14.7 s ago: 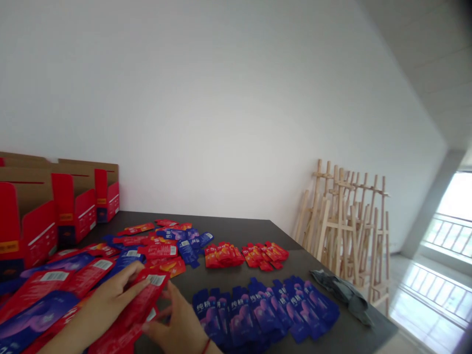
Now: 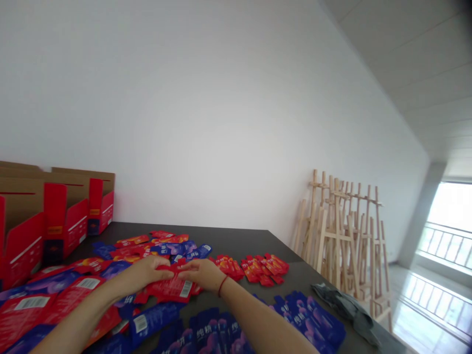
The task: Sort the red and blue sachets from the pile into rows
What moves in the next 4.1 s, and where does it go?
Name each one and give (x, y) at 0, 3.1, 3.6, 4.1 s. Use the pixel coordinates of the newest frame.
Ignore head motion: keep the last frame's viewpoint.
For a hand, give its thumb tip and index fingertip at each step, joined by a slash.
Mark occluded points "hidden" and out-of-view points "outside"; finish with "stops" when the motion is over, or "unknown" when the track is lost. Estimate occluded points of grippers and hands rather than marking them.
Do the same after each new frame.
red and orange sachet: hidden (174, 288) (170, 284) (172, 277)
left hand: (175, 274)/(167, 279) (121, 324)/(138, 315) (130, 350)/(144, 329) (128, 349)/(142, 325)
right hand: (183, 273)/(181, 277) (179, 294)/(179, 300) (179, 277)/(178, 276) (156, 303)/(159, 297)

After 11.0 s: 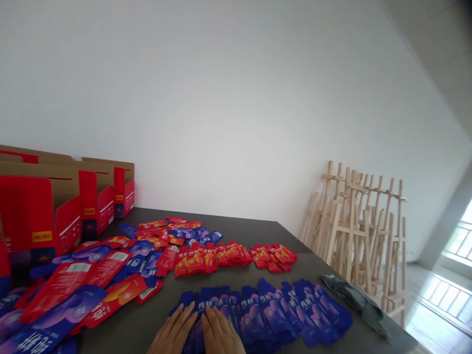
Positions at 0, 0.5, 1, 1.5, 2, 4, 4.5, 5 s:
red and orange sachet: (117, 299) (117, 299) (117, 299) (117, 299) (117, 299) (162, 304) (194, 262) hidden
right hand: (200, 341)/(199, 317) (259, 292)/(257, 281) (224, 324)/(229, 299) (230, 317)/(233, 293) (220, 319)/(227, 292) (172, 307)/(159, 298) (206, 255)/(203, 250) unknown

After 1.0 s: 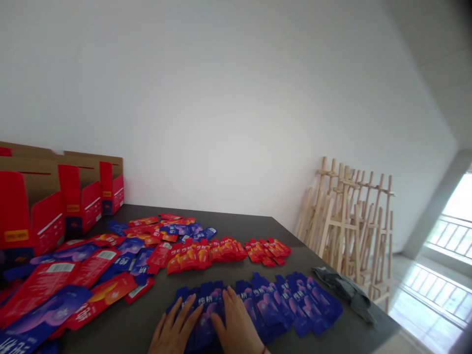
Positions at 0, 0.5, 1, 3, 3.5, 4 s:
red and orange sachet: (103, 299) (103, 299) (103, 299) (153, 302) (187, 259) hidden
bunch of blue sachets: (209, 315) (220, 308) (217, 308) (205, 307) stops
right hand: (218, 320)/(223, 295) (224, 312)/(227, 288) (214, 315)/(221, 287) (163, 305)/(149, 297) (199, 251)/(197, 247) unknown

